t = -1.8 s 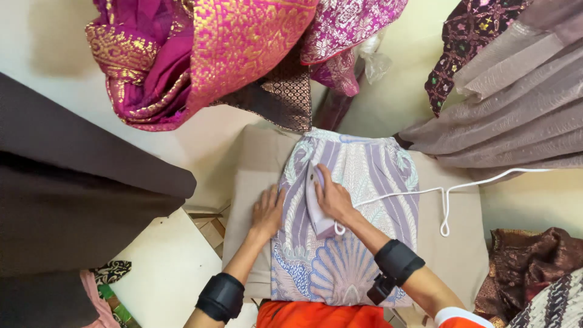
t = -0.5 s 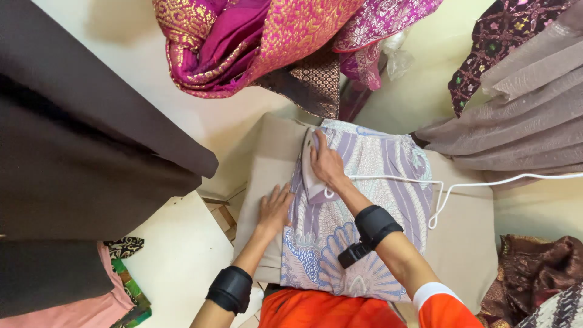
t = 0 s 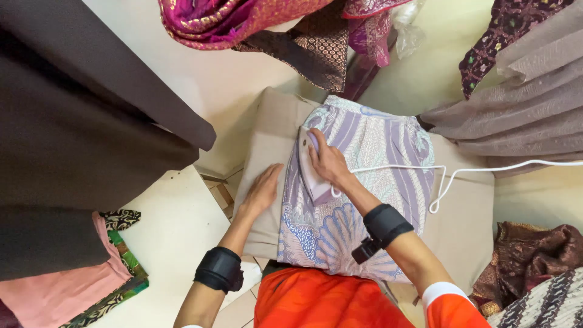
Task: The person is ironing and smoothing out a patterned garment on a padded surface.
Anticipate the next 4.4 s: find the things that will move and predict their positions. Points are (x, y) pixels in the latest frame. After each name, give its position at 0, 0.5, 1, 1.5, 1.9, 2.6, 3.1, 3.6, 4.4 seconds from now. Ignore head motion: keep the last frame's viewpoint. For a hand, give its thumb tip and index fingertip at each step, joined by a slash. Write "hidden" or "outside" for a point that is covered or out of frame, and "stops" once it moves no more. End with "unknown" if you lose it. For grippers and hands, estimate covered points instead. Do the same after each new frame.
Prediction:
white and purple corded iron: (315, 166) (318, 222) (310, 223) (310, 223) (303, 263) (298, 260) (303, 276) (327, 253) (338, 278)
left hand: (274, 182)/(281, 163) (268, 191)/(278, 167) (275, 223)/(272, 204) (271, 233)/(269, 223) (275, 227)/(271, 219) (274, 227)/(272, 218) (289, 222)/(268, 212) (287, 234)/(269, 220) (302, 232)/(306, 212)
right hand: (310, 148)/(312, 129) (309, 211)/(308, 190) (299, 209)/(305, 187) (302, 204)/(309, 184) (296, 247)/(300, 224) (295, 241)/(302, 220) (303, 258)/(311, 235) (327, 230)/(336, 212) (340, 261)/(350, 242)

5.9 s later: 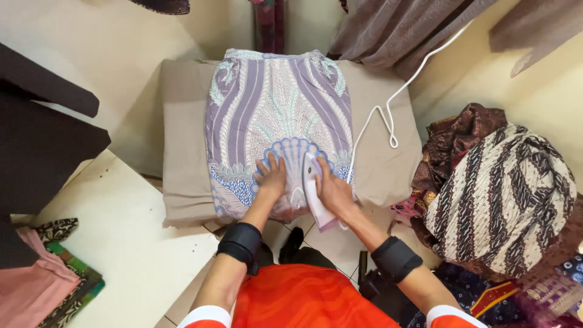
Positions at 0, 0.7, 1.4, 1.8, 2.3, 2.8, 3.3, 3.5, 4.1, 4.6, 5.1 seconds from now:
white and purple corded iron: (319, 191) (347, 181) (350, 173) (347, 128) (334, 111) (311, 127) (306, 99) (317, 106) (336, 105) (324, 122) (298, 97)
left hand: (285, 186)/(281, 157) (285, 192)/(282, 157) (283, 184)/(282, 162) (288, 181)/(281, 154) (282, 156)/(287, 122) (284, 156)/(288, 121) (283, 156)/(286, 122) (283, 156)/(287, 123) (282, 154)/(287, 121) (279, 154)/(285, 122) (278, 150)/(277, 119)
right hand: (316, 176)/(321, 155) (346, 168)/(352, 149) (349, 160)/(354, 141) (345, 111)/(352, 92) (331, 93)/(337, 76) (309, 110)/(312, 91) (303, 83)/(306, 66) (315, 92)/(319, 74) (338, 90)/(346, 73) (322, 108)/(324, 89) (292, 85)/(294, 67)

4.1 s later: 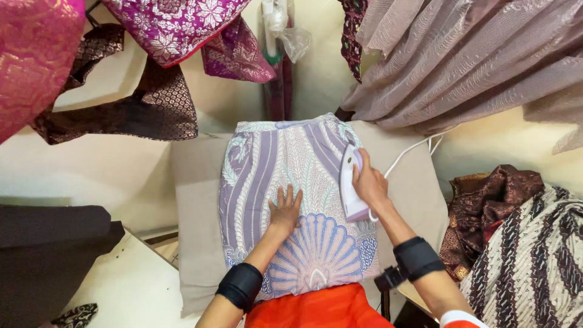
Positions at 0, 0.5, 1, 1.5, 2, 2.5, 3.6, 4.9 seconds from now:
white and purple corded iron: (353, 183) (341, 206) (312, 176) (314, 155) (288, 171) (269, 165) (333, 173) (260, 179)
left hand: (296, 226)/(300, 190) (293, 227)/(297, 191) (292, 225)/(290, 192) (256, 198)/(242, 164) (248, 188)/(246, 163) (250, 188)/(243, 166) (247, 191)/(237, 168) (257, 229)/(248, 203)
right hand: (355, 168)/(362, 149) (338, 190)/(340, 169) (305, 164)/(307, 144) (303, 135)/(307, 116) (283, 158)/(283, 139) (263, 150)/(264, 130) (334, 156)/(339, 137) (250, 166)/(247, 148)

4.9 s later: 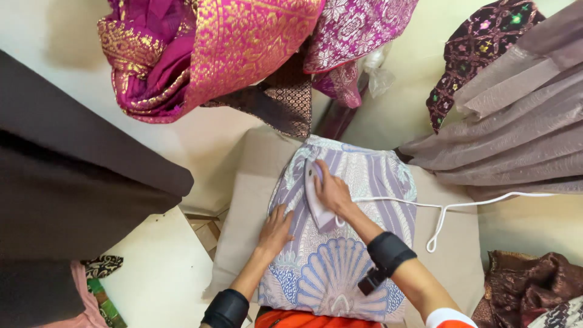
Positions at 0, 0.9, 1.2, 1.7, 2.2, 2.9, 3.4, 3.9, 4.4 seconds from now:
white and purple corded iron: (318, 194) (310, 212) (314, 188) (381, 191) (457, 201) (489, 247) (488, 252) (481, 236) (477, 241)
left hand: (293, 239)/(292, 211) (283, 230)/(286, 216) (282, 232)/(284, 218) (280, 234)/(284, 219) (278, 233)/(281, 217) (402, 287)/(408, 271) (405, 291)/(412, 275) (397, 288)/(407, 273) (397, 286)/(408, 272)
right hand: (313, 179)/(315, 162) (302, 198)/(299, 179) (307, 173)/(307, 155) (383, 174)/(391, 158) (465, 204)/(487, 200) (487, 261)/(495, 262) (488, 264)/(489, 260) (481, 249)/(483, 247) (471, 260)/(475, 257)

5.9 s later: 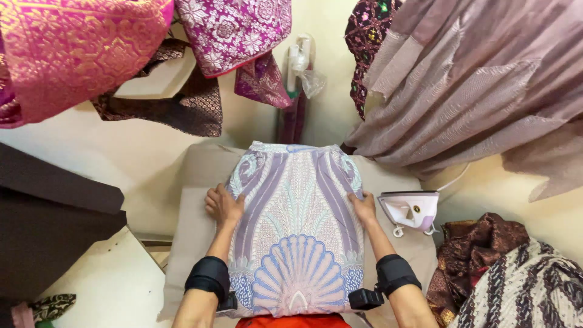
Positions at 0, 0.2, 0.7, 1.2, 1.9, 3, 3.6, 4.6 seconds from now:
lavender patterned batik skirt: (297, 228) (301, 227) (298, 230) (298, 233) (299, 217) (293, 238) (301, 246) (302, 248)
left hand: (243, 196)/(221, 185) (252, 190)/(232, 184) (246, 184)/(246, 183) (247, 183)/(250, 179) (245, 172)/(233, 168) (237, 315)/(237, 304) (246, 321)/(245, 312) outside/(244, 322)
right hand: (350, 193)/(367, 190) (348, 193)/(353, 191) (351, 189)/(351, 185) (355, 188)/(355, 178) (347, 173)/(360, 164) (356, 312)/(355, 303) (363, 323)/(357, 315) outside/(356, 323)

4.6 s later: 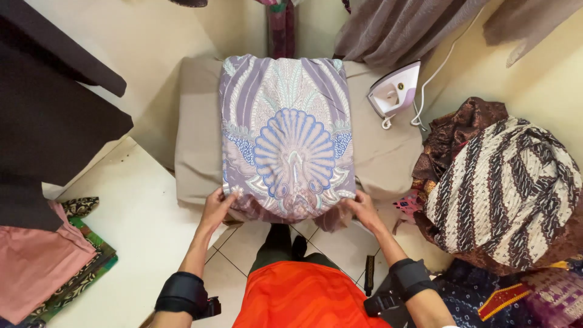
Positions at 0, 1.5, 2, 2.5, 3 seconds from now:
lavender patterned batik skirt: (288, 132) (288, 123) (291, 131) (277, 124) (278, 125)
left hand: (237, 193)/(237, 187) (248, 175)/(229, 167) (298, 203)/(295, 202) (342, 203)/(341, 203) (340, 201)/(340, 201)
right hand: (343, 200)/(340, 195) (342, 171)/(356, 158) (358, 197)/(356, 198) (351, 194)/(346, 191) (360, 192)/(357, 191)

